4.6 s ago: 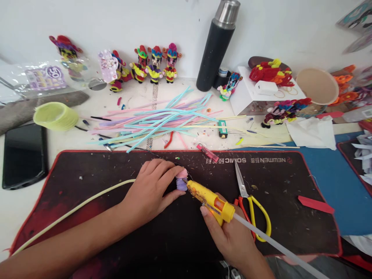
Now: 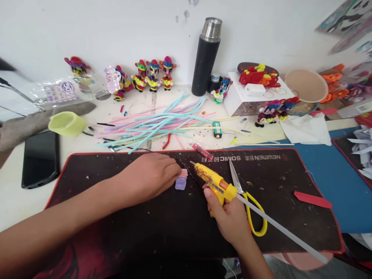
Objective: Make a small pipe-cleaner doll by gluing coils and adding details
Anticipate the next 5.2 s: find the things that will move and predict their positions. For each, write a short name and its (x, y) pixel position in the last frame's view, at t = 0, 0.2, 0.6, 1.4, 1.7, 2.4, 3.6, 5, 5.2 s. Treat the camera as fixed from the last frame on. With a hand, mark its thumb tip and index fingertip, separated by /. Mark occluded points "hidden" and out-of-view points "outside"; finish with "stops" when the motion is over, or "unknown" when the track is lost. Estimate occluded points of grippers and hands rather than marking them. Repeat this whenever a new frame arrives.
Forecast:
yellow hot glue gun: (217, 184) (217, 184) (217, 185) (216, 185) (216, 185) (215, 186) (216, 171) (208, 179) (206, 179)
pink and purple pipe-cleaner doll body: (181, 180) (181, 180) (181, 180) (181, 180) (181, 180) (182, 179) (168, 161) (180, 166) (181, 167)
left hand: (180, 173)/(175, 177) (182, 177)/(174, 181) (182, 176)/(174, 181) (184, 174)/(174, 180) (184, 174)/(174, 179) (184, 175)/(183, 171) (169, 170)/(167, 151) (178, 174)/(179, 158) (180, 177)/(181, 158)
right hand: (205, 187)/(199, 188) (205, 189)/(200, 189) (205, 189)/(202, 192) (204, 190)/(201, 193) (204, 190)/(200, 192) (203, 190)/(199, 187) (206, 172)/(198, 182) (211, 178)/(217, 192) (202, 177)/(201, 179)

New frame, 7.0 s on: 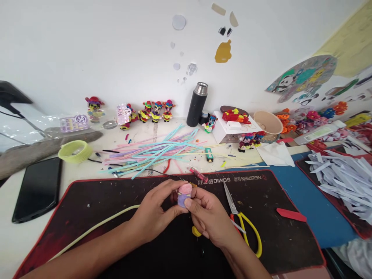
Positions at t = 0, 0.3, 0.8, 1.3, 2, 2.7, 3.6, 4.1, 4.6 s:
pink and purple pipe-cleaner doll body: (184, 195) (184, 195) (184, 194) (189, 197) (188, 201) (187, 203) stops
left hand: (188, 205)/(188, 186) (188, 203)/(188, 186) (186, 202)/(187, 186) (189, 210)/(190, 181) (191, 197)/(191, 190) (191, 200)/(191, 192) (187, 200)/(191, 191) (189, 201)/(191, 192) (191, 200)/(191, 194)
right hand: (184, 199)/(185, 203) (182, 197)/(184, 203) (182, 196)/(184, 202) (190, 200)/(185, 204) (187, 204)/(184, 208) (186, 207)/(187, 209) stops

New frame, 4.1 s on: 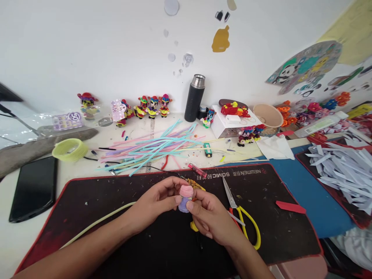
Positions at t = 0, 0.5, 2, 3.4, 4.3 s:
pink and purple pipe-cleaner doll body: (185, 198) (184, 200) (183, 203) (174, 192) (175, 193)
left hand: (186, 197)/(188, 187) (188, 196)/(188, 189) (180, 212)/(188, 191) (172, 197)/(177, 185) (174, 205)/(175, 180)
right hand: (184, 202)/(186, 205) (184, 202)/(186, 206) (183, 213)/(182, 217) (222, 207)/(217, 199) (198, 227)/(193, 208)

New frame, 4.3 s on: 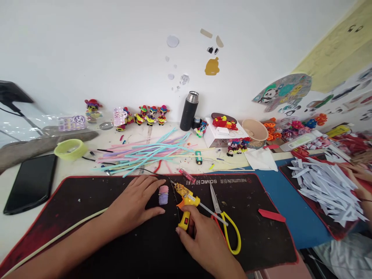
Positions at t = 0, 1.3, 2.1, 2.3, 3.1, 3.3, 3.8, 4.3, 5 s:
yellow hot glue gun: (188, 199) (193, 192) stops
short black pipe-cleaner piece: (105, 150) (105, 150) (105, 150) (105, 150) (105, 150) (105, 150) (106, 146) (104, 152) (105, 142)
left hand: (162, 207)/(165, 183) (115, 173)/(114, 173) (91, 163)/(82, 167) (92, 159)/(87, 160) (103, 148)/(102, 151) (103, 147)/(100, 151) (100, 145)/(103, 146) (99, 148)/(100, 148) (103, 145)/(105, 143)
right hand: (183, 230)/(179, 211) (193, 209)/(190, 212) (202, 196)/(200, 198) (202, 196)/(200, 198) (199, 197)/(196, 199) (199, 197)/(195, 199) (198, 198)/(195, 200) (196, 199)/(193, 201) (195, 199)/(192, 202)

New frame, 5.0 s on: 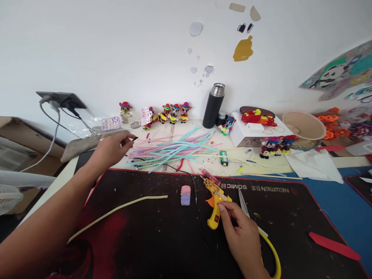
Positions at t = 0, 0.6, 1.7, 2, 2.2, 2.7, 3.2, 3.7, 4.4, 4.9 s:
pink and purple pipe-cleaner doll body: (185, 195) (185, 195) (185, 195) (185, 195) (185, 195) (185, 195) (185, 196) (186, 188) stops
short black pipe-cleaner piece: (134, 139) (190, 175) (196, 205) (195, 207) (197, 207) (224, 200) (220, 202) (216, 204) (215, 204) (209, 206)
left hand: (132, 142)/(134, 140) (181, 178)/(181, 182) (192, 205)/(193, 208) (189, 206)/(191, 208) (181, 199)/(186, 203) (169, 185)/(168, 193) (184, 204)/(188, 184) (184, 192)/(188, 181) (187, 198)/(189, 175) (200, 208)/(207, 199)
right hand: (220, 206)/(216, 208) (220, 206)/(217, 207) (198, 205)/(196, 213) (198, 207)/(196, 216) (205, 210)/(202, 217) (233, 207)/(228, 213) (230, 208)/(225, 214) (227, 208)/(222, 215) (225, 208)/(220, 215) (218, 213)/(214, 219)

